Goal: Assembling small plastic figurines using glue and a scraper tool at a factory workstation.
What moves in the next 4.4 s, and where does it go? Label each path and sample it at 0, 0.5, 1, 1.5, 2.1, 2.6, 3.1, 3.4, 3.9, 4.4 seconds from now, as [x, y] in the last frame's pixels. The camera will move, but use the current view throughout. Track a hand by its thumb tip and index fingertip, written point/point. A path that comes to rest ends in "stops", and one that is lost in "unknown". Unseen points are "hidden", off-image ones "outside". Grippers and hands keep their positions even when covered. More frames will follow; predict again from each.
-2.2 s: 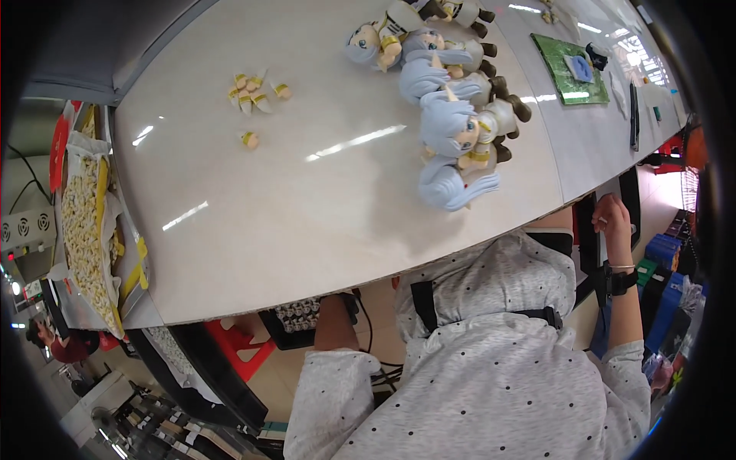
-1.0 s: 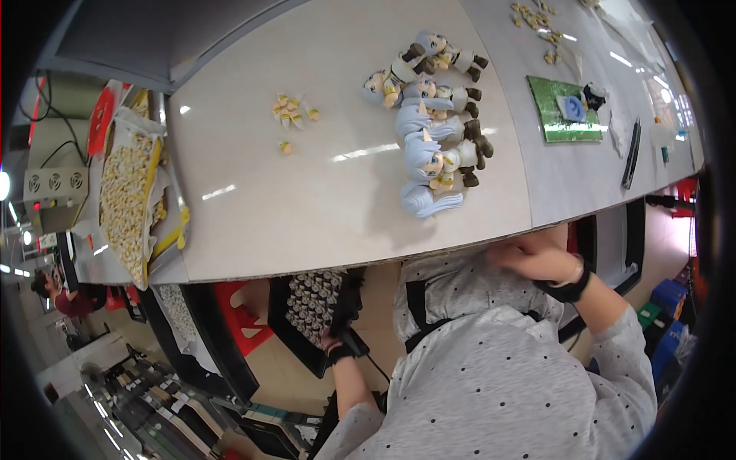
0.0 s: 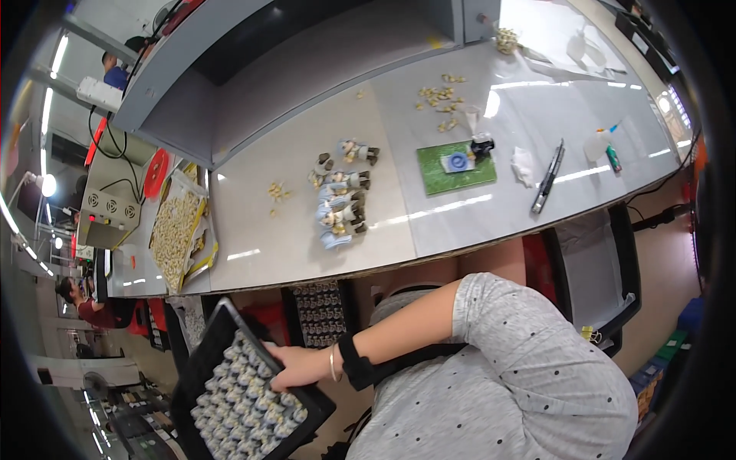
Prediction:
black tray of figurines: [247, 397] [222, 302] [297, 83] [299, 60] [306, 60] [306, 60] hidden hidden hidden hidden
blue-haired figurine: [321, 170] [321, 170] [321, 170] [321, 170] [321, 170] [266, 237] [461, 282] [487, 260] [453, 204] [456, 204]
glue bottle with blue needle tip: [597, 145] [597, 145] [597, 145] [597, 145] [597, 145] [597, 145] [597, 145] [597, 145] [602, 184] [505, 199]
left hand: outside outside/[181, 435] [205, 192]/[249, 150] [247, 104]/[270, 95] [307, 182]/[311, 151] [304, 247]/[299, 210] [474, 311]/[472, 241] [481, 274]/[497, 233] [426, 247]/[451, 225] [465, 252]/[434, 202]
right hand: [276, 388]/[251, 343] [327, 311]/[280, 208] [454, 29]/[456, 25] [387, 10]/[389, 16] [416, 24]/[434, 26] [492, 326]/[484, 285] [488, 284]/[491, 269] [613, 170]/[627, 161] [611, 190]/[591, 170] [515, 202]/[486, 193]

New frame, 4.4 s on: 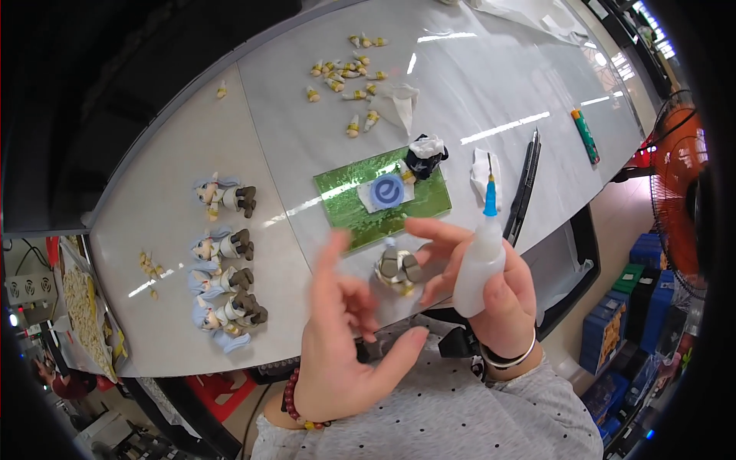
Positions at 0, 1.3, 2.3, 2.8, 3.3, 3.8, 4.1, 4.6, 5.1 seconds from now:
blue-haired figurine: [397, 268] [392, 340] [382, 333] [367, 328] [369, 345] [381, 345] [400, 356] [427, 366] [433, 359]
glue bottle with blue needle tip: [480, 264] [558, 288] [517, 372] [604, 196] [579, 153] stops
black utility knife: [523, 189] [523, 189] [523, 189] [523, 189] [523, 189] [563, 219] [580, 265] [537, 348] [548, 335]
left hand: [418, 335]/[360, 263] [384, 378]/[391, 288] [417, 383]/[358, 298] [366, 377]/[360, 280] [369, 404]/[363, 305] [388, 407]/[378, 314] [432, 399]/[393, 323] [453, 406]/[423, 334] [454, 412]/[451, 322]
right hand: [499, 278]/[443, 240] [591, 321]/[550, 237] [520, 418]/[512, 342] [615, 199]/[624, 173] [570, 175]/[596, 153] [569, 244]/[557, 171] [627, 298]/[590, 292] [497, 369]/[502, 355] [477, 362]/[502, 355]

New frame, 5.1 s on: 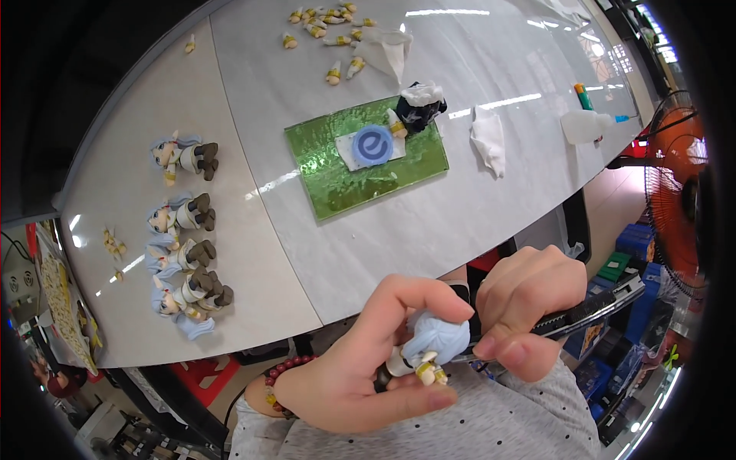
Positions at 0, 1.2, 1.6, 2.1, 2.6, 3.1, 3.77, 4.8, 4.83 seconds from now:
blue-haired figurine: [427, 350] [431, 340] [436, 338] [446, 340] [439, 342] [412, 336] [632, 222] hidden hidden
black utility knife: [558, 322] [559, 317] [552, 321] [568, 327] [576, 337] [522, 152] [514, 135] stops
left hand: [451, 410]/[448, 305] [458, 396]/[462, 302] [461, 393]/[462, 298] [467, 393]/[472, 301] [458, 395]/[473, 296] [417, 394]/[428, 269] [218, 355]/[159, 336] [146, 336]/[124, 310] [135, 343]/[114, 312]
right hand: [479, 353]/[506, 344] [491, 345]/[506, 338] [504, 343]/[509, 336] [497, 346]/[518, 341] [582, 347]/[564, 335] [553, 154]/[546, 105] [633, 227]/[627, 214] [514, 162]/[512, 159] [541, 166]/[538, 165]

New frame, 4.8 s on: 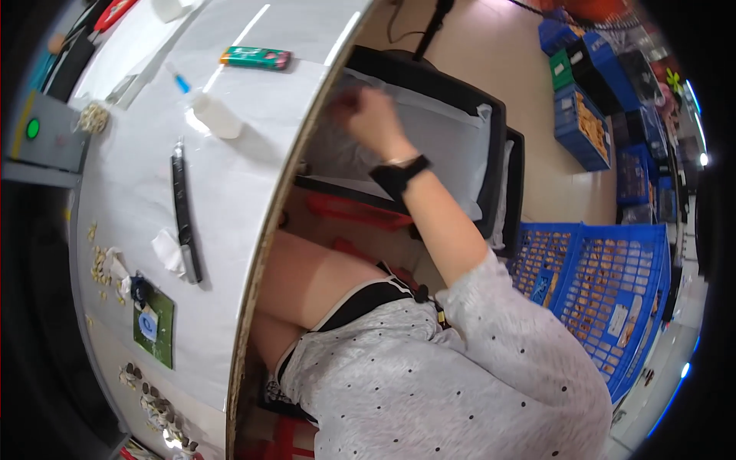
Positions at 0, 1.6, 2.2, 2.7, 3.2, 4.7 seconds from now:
blue-haired figurine: hidden [175, 402] [164, 403] [167, 403] [163, 409] [191, 425]
glue bottle with blue needle tip: [215, 115] [173, 353] [192, 408] [196, 421] [217, 129] [197, 113]
black utility knife: [185, 213] [185, 213] [185, 213] [185, 213] [185, 213] [166, 215]
left hand: outside/[170, 455] [194, 419]/[183, 355] [204, 420]/[163, 375] [206, 420]/[167, 376] [187, 433]/[177, 373] [244, 446]/[197, 402]
right hand: [339, 114]/[341, 113] [167, 384]/[193, 328] [230, 456]/[188, 391] outside/[197, 395] [202, 129]/[233, 62] [202, 201]/[155, 211]

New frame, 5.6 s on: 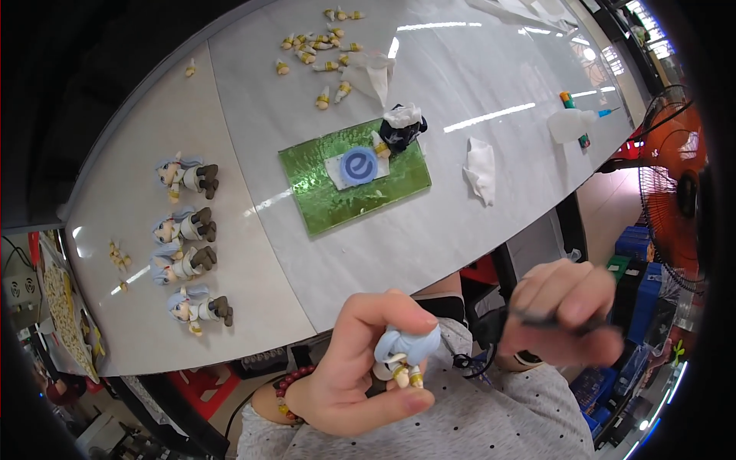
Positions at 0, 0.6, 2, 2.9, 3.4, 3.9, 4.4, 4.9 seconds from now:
blue-haired figurine: [403, 356] [413, 356] [422, 354] [430, 350] [427, 352] [414, 354] [410, 355] [401, 348]
black utility knife: [563, 325] [534, 331] [533, 336] [550, 327] [548, 333] [542, 350] [545, 346] [564, 332]
left hand: [424, 402]/[409, 319] [438, 404]/[433, 318] [441, 402]/[449, 321] [443, 399]/[457, 315] [440, 402]/[456, 316] [426, 405]/[442, 329] [421, 403]/[424, 318] [408, 400]/[414, 302]
right hand: [610, 360]/[559, 312] [481, 349]/[490, 341] [496, 349]/[503, 344] [491, 345]/[517, 340] [487, 349]/[513, 343] [483, 363]/[490, 358] [533, 368]/[514, 353] [564, 337]/[548, 325]

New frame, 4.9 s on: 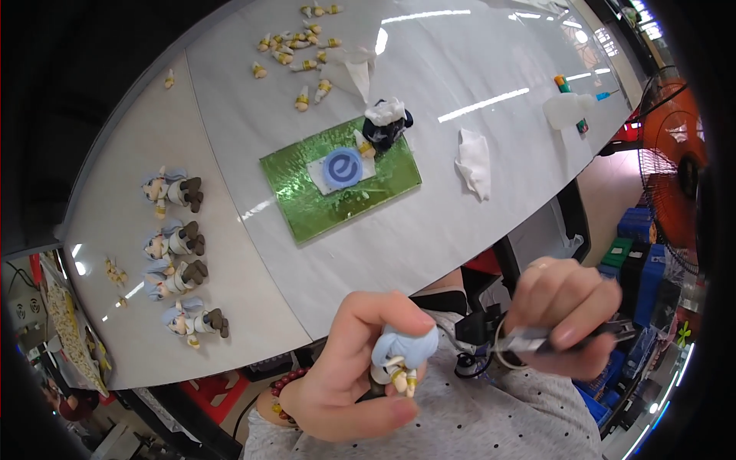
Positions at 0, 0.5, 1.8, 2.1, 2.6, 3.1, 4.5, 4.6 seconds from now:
blue-haired figurine: [401, 356] [375, 348] [464, 153] hidden hidden hidden hidden hidden
blue-haired figurine: [195, 322] [195, 322] [199, 334] [168, 327] [227, 347] [350, 367] [336, 324] [337, 326]
glue bottle with blue needle tip: [568, 109] [568, 109] [568, 109] [568, 109] [568, 109] [563, 251] [549, 282] [549, 308]
black utility knife: [569, 337] [506, 152] stops
left hand: [410, 408]/[413, 309] [391, 411]/[377, 293] [219, 346]/[187, 309] [180, 347]/[158, 318] outside/[234, 451] [331, 372]/[343, 345] [364, 380]/[330, 252] [366, 378]/[321, 254]
right hand: [570, 343]/[553, 329] [522, 178]/[521, 129] [462, 156]/[465, 150] [467, 157]/[467, 149] [601, 175]/[602, 169] [573, 263]/[540, 221] [569, 315]/[540, 235] [548, 363]/[537, 277]

